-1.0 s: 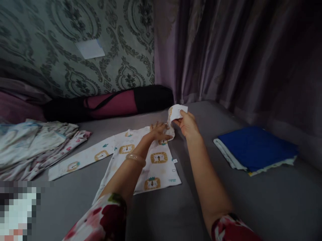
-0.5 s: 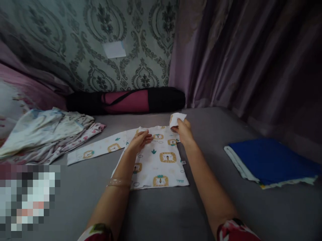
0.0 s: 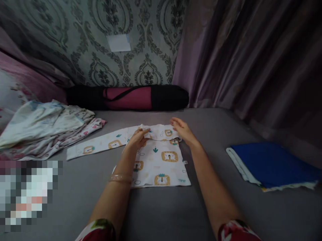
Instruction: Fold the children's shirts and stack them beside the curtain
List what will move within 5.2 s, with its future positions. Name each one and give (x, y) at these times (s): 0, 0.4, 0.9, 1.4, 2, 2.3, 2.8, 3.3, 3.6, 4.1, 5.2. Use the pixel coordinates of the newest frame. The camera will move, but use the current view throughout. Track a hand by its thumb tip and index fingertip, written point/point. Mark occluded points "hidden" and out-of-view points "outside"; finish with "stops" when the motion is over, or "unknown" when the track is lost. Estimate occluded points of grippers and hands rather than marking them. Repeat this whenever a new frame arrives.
white lion-print children's shirt: (157, 155) (156, 153) (156, 154) (155, 154) (149, 153) stops
right hand: (172, 122)/(170, 118) (189, 121)/(185, 119) (171, 132)/(170, 126) (169, 135)/(170, 128) (162, 129)/(167, 123) (163, 129)/(169, 124) (155, 132)/(157, 126) (145, 131)/(149, 125) (145, 132)/(148, 126) (137, 133)/(140, 126) (138, 130)/(142, 125)

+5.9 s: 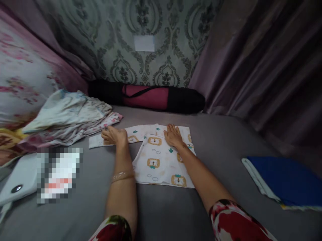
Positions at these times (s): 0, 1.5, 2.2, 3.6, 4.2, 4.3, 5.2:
left hand: (120, 129)/(114, 128) (106, 122)/(104, 121) (116, 105)/(109, 102) (141, 125)/(140, 123) (146, 134)/(144, 128) (145, 134)/(143, 127) (146, 128)/(144, 129)
right hand: (165, 131)/(168, 126) (145, 130)/(143, 130) (134, 133)/(140, 126) unknown

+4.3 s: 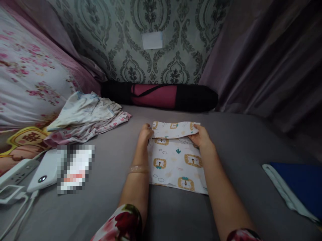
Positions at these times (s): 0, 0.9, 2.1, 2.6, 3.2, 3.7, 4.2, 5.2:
left hand: (153, 133)/(151, 127) (153, 128)/(151, 128) (167, 129)/(158, 124) (162, 133)/(160, 126) (175, 148)/(175, 138) (172, 159)/(173, 146) (172, 175)/(173, 155) (145, 184)/(151, 173)
right hand: (192, 126)/(191, 122) (197, 133)/(196, 129) (184, 134)/(191, 128) (187, 136)/(190, 130) (179, 146)/(176, 137) (178, 158)/(173, 147) (178, 173)/(171, 159) (201, 198)/(190, 185)

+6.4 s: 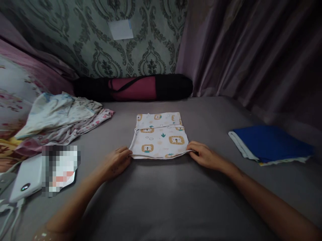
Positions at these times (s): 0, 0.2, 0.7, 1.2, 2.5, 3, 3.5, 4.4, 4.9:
white lion-print children's shirt: (159, 136) (160, 131) (159, 127) (159, 124) stops
left hand: (130, 157)/(132, 157) (131, 147)/(132, 148) (136, 123)/(138, 123) (138, 116)/(139, 116) (140, 130)/(137, 129) (134, 130)/(133, 131) (134, 129)/(131, 134) (155, 122)/(153, 116) (145, 122)/(141, 117)
right hand: (191, 152)/(186, 154) (190, 141)/(186, 141) (184, 121)/(182, 120) (181, 114)/(180, 113) (180, 131)/(182, 131) (182, 131)/(183, 133) (181, 127)/(183, 132) (156, 123)/(155, 117) (171, 121)/(174, 115)

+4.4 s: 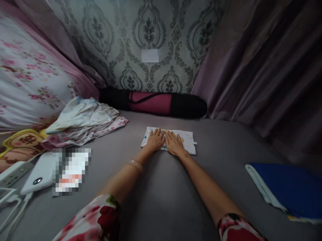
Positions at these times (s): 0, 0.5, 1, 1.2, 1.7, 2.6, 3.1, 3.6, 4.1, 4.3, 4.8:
left hand: (165, 138)/(164, 131) (156, 136)/(152, 130) (159, 135)/(156, 129) (158, 136)/(156, 130) (160, 134)/(156, 130) (162, 135)/(159, 130) (168, 138)/(166, 132) (167, 139)/(169, 134) (157, 133)/(158, 130) (160, 134)/(161, 129) (166, 137)/(164, 131)
right hand: (166, 140)/(166, 133) (181, 140)/(184, 134) (180, 136)/(183, 131) (180, 138)/(183, 133) (181, 138)/(182, 133) (177, 137)/(180, 132) (174, 137)/(176, 132) (170, 139)/(170, 133) (162, 140)/(161, 133) (164, 138)/(164, 131) (171, 137)/(174, 130)

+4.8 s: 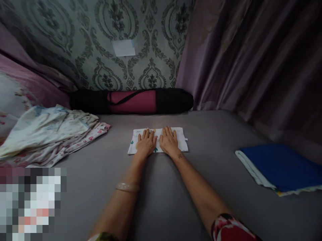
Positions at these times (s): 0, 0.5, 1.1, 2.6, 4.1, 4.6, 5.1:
white lion-print children's shirt: (158, 141) (158, 141) (158, 140) (158, 140) (161, 154) stops
left hand: (156, 137)/(153, 131) (151, 136)/(147, 130) (142, 135)/(138, 131) (144, 135)/(145, 131) (128, 172)/(142, 164) (148, 151)/(152, 144) (160, 151)/(157, 143)
right hand: (161, 136)/(163, 129) (167, 135)/(170, 128) (174, 134)/(180, 129) (171, 131)/(171, 130) (195, 163)/(184, 162) (176, 148)/(169, 144) (163, 153)/(163, 144)

